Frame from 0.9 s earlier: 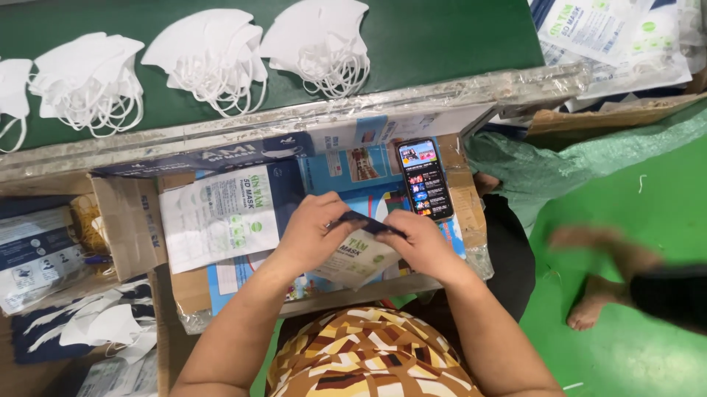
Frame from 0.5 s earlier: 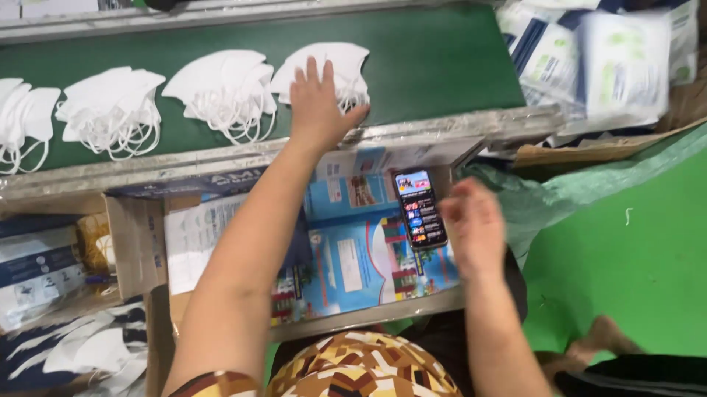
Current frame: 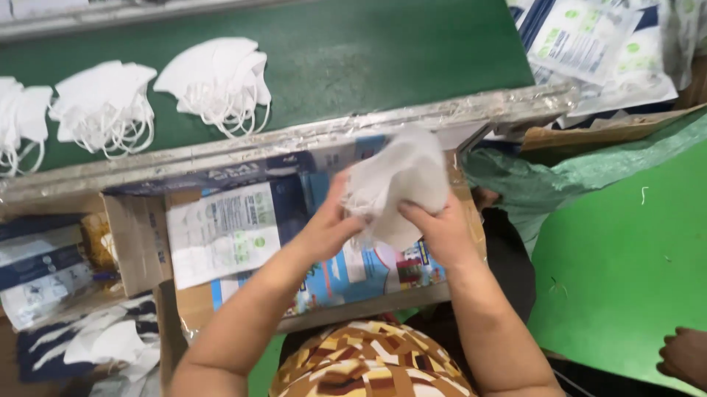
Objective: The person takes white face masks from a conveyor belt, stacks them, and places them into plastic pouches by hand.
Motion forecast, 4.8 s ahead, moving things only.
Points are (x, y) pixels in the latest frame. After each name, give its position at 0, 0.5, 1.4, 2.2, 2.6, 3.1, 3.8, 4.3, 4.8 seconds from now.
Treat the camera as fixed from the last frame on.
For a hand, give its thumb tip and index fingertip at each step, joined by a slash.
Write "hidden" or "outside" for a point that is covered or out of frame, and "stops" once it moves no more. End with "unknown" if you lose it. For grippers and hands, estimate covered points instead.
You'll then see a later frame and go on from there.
stack of white face masks: (398, 187) (360, 242) (450, 243) (348, 228) (350, 250) hidden hidden hidden hidden
white and navy plastic mask pouch: (234, 229) (234, 229) (212, 241) (308, 217) (368, 280) (341, 285) (351, 263) (564, 67) (614, 72)
stack of white face masks: (217, 81) (217, 81) (217, 81) (217, 81) (217, 81) (217, 81) (217, 81) (217, 81) (317, 43)
left hand: (353, 210)/(350, 161) (336, 270)/(339, 203) (277, 223)/(271, 206) (309, 238)/(298, 240) (330, 249)/(329, 221) (345, 261)/(340, 247) (330, 246)/(328, 241) (323, 102)/(304, 69) (320, 66)/(317, 43)
right hand: (406, 211)/(418, 176) (370, 250)/(376, 229) (413, 241)/(411, 225) (348, 234)/(355, 221) (346, 279)/(348, 261) (361, 274)/(356, 264) (367, 261)/(372, 257) (471, 178)/(463, 172) (355, 265)/(349, 253)

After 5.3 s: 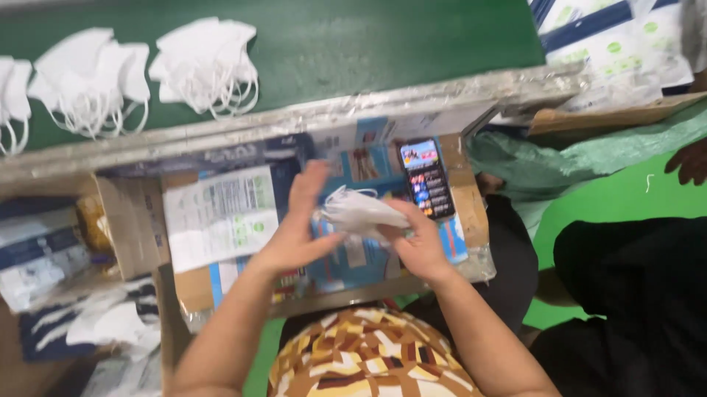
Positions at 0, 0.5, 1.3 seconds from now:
stack of white face masks: (362, 213) (363, 224) (341, 250)
white and navy plastic mask pouch: (230, 215) (230, 215) (236, 198)
left hand: (340, 234)/(330, 169) (341, 235)/(349, 197) (307, 209)/(300, 206)
right hand: (377, 232)/(388, 194) (367, 238)/(360, 218) (356, 247)/(346, 219)

